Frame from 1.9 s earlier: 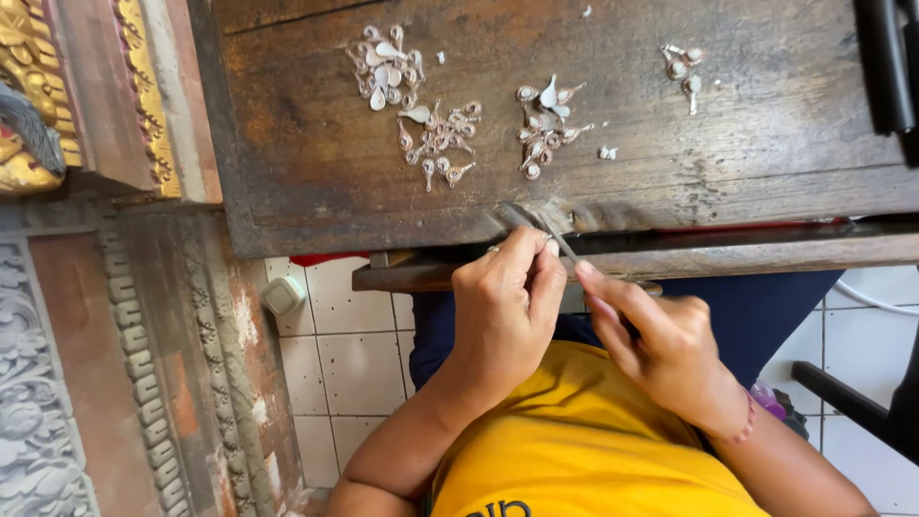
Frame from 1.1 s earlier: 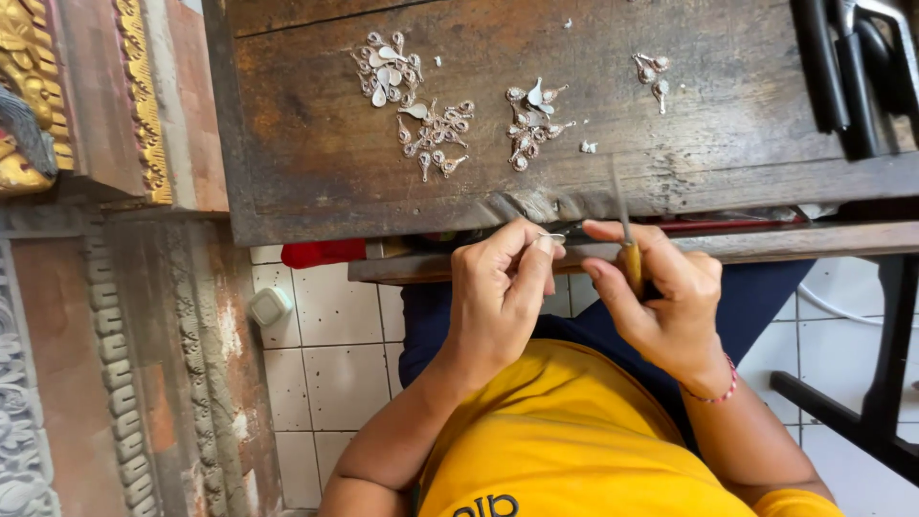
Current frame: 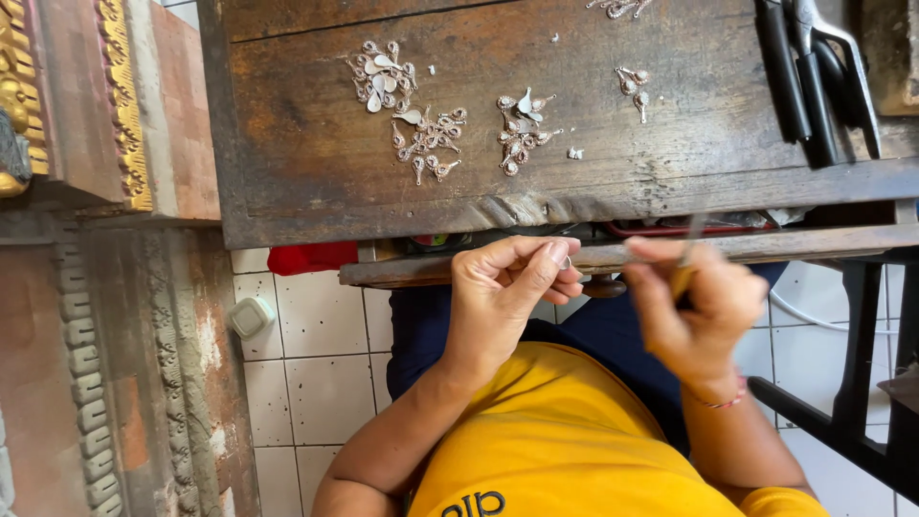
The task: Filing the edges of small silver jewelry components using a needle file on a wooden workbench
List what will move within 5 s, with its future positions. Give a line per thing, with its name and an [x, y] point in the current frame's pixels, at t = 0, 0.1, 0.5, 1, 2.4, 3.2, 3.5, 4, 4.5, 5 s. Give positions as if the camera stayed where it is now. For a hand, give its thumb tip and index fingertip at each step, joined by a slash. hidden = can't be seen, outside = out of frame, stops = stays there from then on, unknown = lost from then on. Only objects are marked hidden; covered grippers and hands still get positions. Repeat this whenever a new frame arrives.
needle file with wooden handle: [682, 276] [769, 272] [808, 166] [796, 134] [786, 231] [790, 126] [803, 119] [792, 259] [790, 267] [761, 266]
silver teardrop jewelry piece: [566, 261] [565, 261] [569, 250] [579, 243] [555, 305] hidden hidden [516, 266] [519, 264] [535, 272]
left hand: [559, 250]/[576, 247] [558, 248]/[574, 248] [525, 234]/[576, 235] [530, 235]/[583, 225] [516, 303]/[560, 283] [535, 278]/[549, 265] [529, 269]/[537, 257] [463, 253]/[529, 244] [468, 254]/[529, 238] [514, 268]/[532, 259]
right hand: [636, 260]/[638, 249] [725, 238]/[721, 226] [766, 146]/[749, 145] [747, 117]/[728, 131] [763, 105]/[734, 108] [744, 121]/[723, 125] [761, 123]/[733, 121] [774, 101]/[742, 116] [788, 139]/[740, 111] [770, 118]/[745, 113]

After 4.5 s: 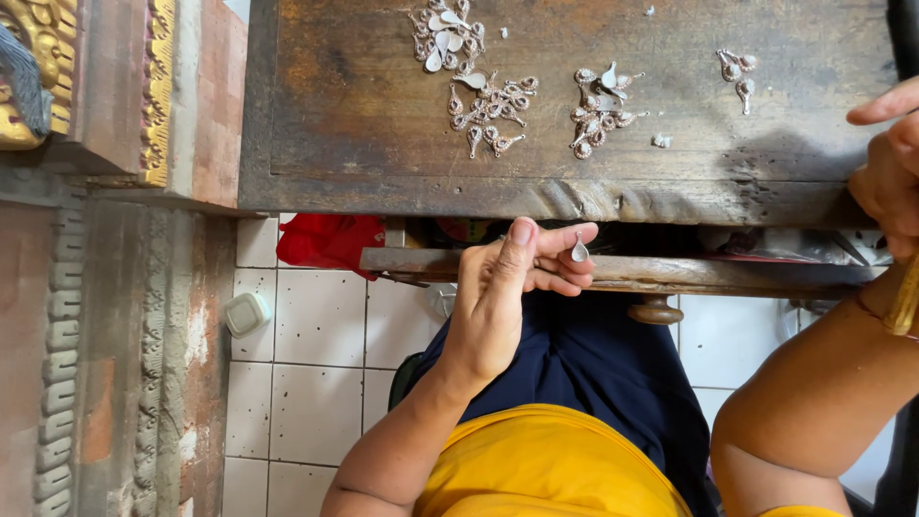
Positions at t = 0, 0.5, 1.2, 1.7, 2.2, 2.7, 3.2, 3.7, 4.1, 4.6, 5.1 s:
needle file with wooden handle: [906, 294] [869, 289] [682, 299] [680, 317] [645, 301] [623, 304] [616, 274] [607, 263] [630, 300] [662, 238] [653, 253]
silver teardrop jewelry piece: [579, 251] [594, 265] [614, 282] [618, 279] [597, 242] [600, 214] [598, 213] [602, 213] [602, 216] [608, 240] [602, 225]
left hand: [523, 229]/[588, 226] [574, 254]/[594, 248] [600, 289]/[632, 266] [617, 290]/[615, 297] [586, 246]/[597, 259] [593, 219]/[596, 245] [588, 221]/[594, 246] [597, 218]/[589, 255] [597, 218]/[588, 257] [607, 249]/[593, 278] [604, 237]/[595, 268]
right hand: outside/[853, 106] [909, 106]/[860, 109] [634, 286]/[637, 282] [636, 286]/[643, 284] [620, 290]/[640, 250] [629, 312]/[627, 270] [607, 280]/[603, 240] [610, 284]/[610, 245] [625, 312]/[626, 273] [627, 245]/[626, 230] [628, 256]/[644, 214]

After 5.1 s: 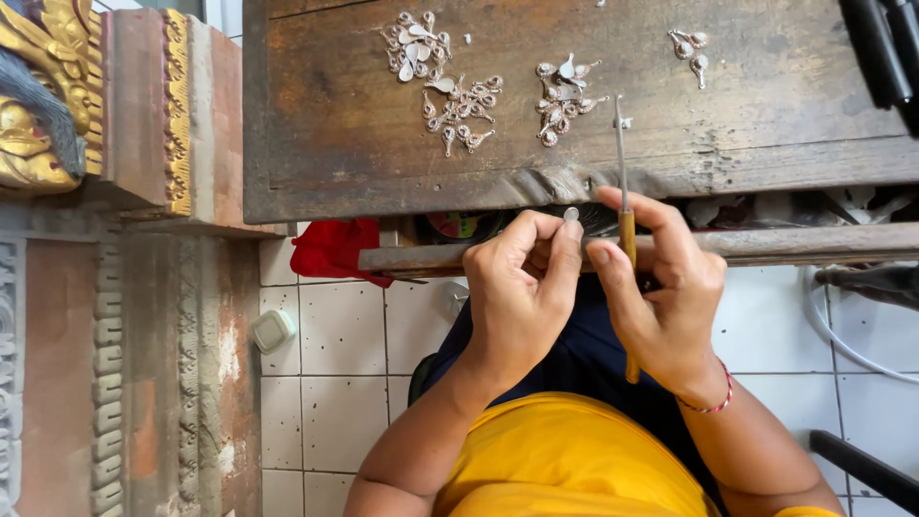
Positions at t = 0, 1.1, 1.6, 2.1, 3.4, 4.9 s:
needle file with wooden handle: [627, 237] [612, 281] [628, 282] [615, 280] [668, 252] [867, 118]
silver teardrop jewelry piece: [572, 214] [572, 204] [573, 206] [566, 201] [608, 253] [586, 242]
left hand: [573, 225]/[570, 255] [570, 214]/[560, 238] [566, 216]/[558, 233] [565, 219]/[558, 237] [601, 262]/[603, 260] [567, 250]/[592, 222]
right hand: [602, 242]/[616, 201] [609, 286]/[607, 249] [618, 288]/[609, 249] [625, 306]/[614, 271] [624, 254]/[629, 267] [820, 92]/[798, 93]

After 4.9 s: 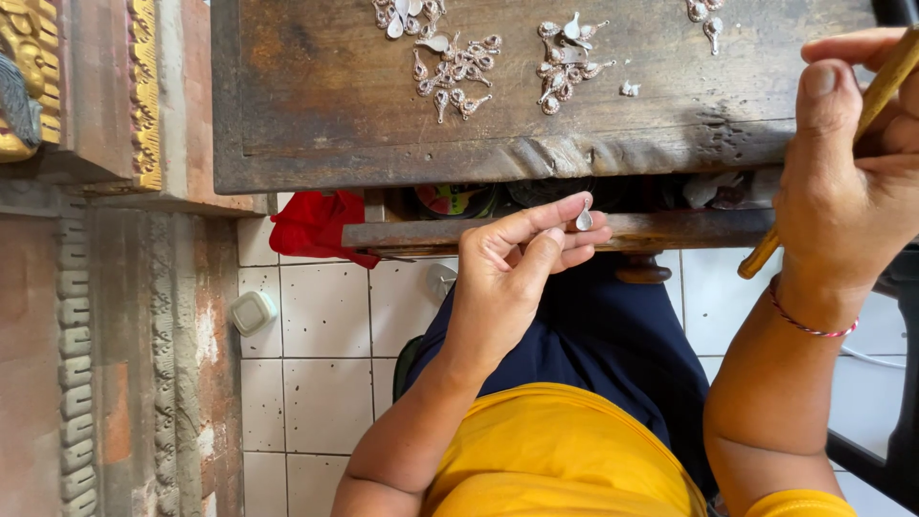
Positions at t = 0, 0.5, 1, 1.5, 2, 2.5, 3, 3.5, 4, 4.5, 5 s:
needle file with wooden handle: [883, 89] [884, 89] [882, 92] [880, 94] [869, 87] [851, 94] [849, 94] [876, 68] [859, 90] [640, 314] [621, 319]
silver teardrop jewelry piece: [583, 218] [582, 222] [574, 231] [576, 228] [588, 157] [622, 1] hidden hidden hidden hidden hidden
silver teardrop jewelry piece: [714, 30] [714, 30] [714, 30] [714, 30] [714, 30] [714, 30] [714, 30] [747, 139] [630, 266] [553, 225] [550, 225]
left hand: [564, 226]/[589, 197] [577, 235]/[588, 202] [576, 234]/[584, 202] [575, 233]/[574, 221] [577, 175]/[576, 173] [613, 4]/[571, 30] [701, 24]/[717, 21] [715, 136]/[722, 142] [627, 281]/[640, 250] [550, 236]/[560, 205] [548, 236]/[562, 211]
right hand: [836, 60]/[812, 62] [835, 59]/[813, 64] [835, 60]/[811, 64] [831, 65]/[808, 68] [816, 65]/[800, 71] [798, 78]/[784, 80] [799, 80]/[782, 78] [829, 51]/[797, 62] [818, 68]/[799, 66] [635, 336]/[625, 275] [619, 338]/[597, 282]

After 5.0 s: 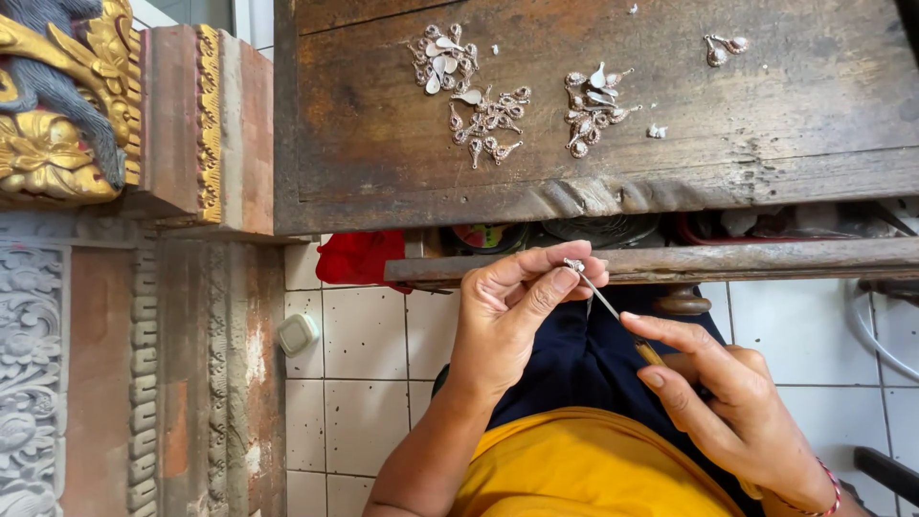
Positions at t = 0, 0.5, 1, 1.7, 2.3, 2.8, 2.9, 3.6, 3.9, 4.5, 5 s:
needle file with wooden handle: [650, 356] [660, 363] [649, 359] [656, 342] [688, 276] [676, 271] [675, 279] [639, 262] [658, 284] stops
silver teardrop jewelry piece: [574, 266] [580, 269] [581, 268] [586, 257] [625, 276] [592, 228] [593, 218] [587, 215] stops
left hand: [573, 276]/[587, 252] [579, 279]/[596, 255] [579, 277]/[591, 254] [586, 272]/[575, 261] [609, 287]/[609, 280] [587, 239]/[585, 230] [587, 227]/[585, 221] [588, 221]/[591, 251] [590, 220]/[589, 254] [588, 222]/[593, 235] [590, 222]/[593, 236]
right hand: [649, 375]/[625, 318] [658, 381]/[633, 323] [643, 381]/[627, 323] [655, 358]/[648, 299] [648, 277]/[647, 267] [637, 291]/[687, 221] [644, 296]/[682, 236] [647, 265]/[627, 233] [666, 302]/[645, 273] [680, 312]/[655, 279] [674, 310]/[654, 279]

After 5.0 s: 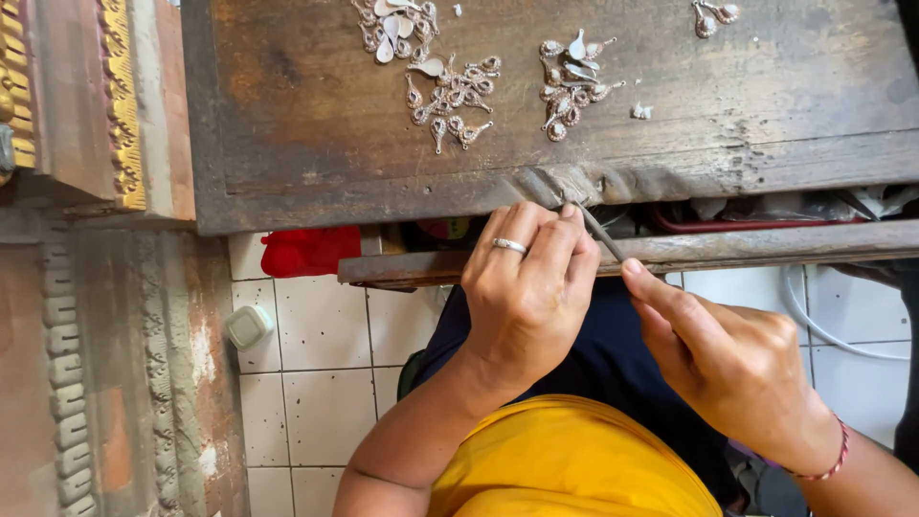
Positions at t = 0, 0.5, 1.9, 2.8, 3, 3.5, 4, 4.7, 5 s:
needle file with wooden handle: [639, 279] [678, 284] [637, 273] [648, 234] [649, 272] [610, 247] [596, 242] [663, 240] [693, 254]
silver teardrop jewelry piece: [564, 203] [569, 206] [565, 200] [567, 200] [574, 204] [576, 202] [574, 202] [591, 220] [607, 244]
left hand: [571, 212]/[574, 228] [570, 212]/[578, 226] [566, 207]/[567, 237] [570, 212]/[572, 227] [565, 213]/[570, 216] [566, 209]/[573, 224] [565, 208]/[574, 222] [586, 240]/[581, 238] [596, 261]/[593, 254]
right hand: [652, 299]/[632, 268] [664, 274]/[657, 237] [647, 291]/[628, 260] [642, 247]/[634, 198] [642, 284]/[632, 232] [607, 273]/[596, 226] [601, 262]/[585, 219] [643, 247]/[653, 190] [647, 248]/[639, 231]

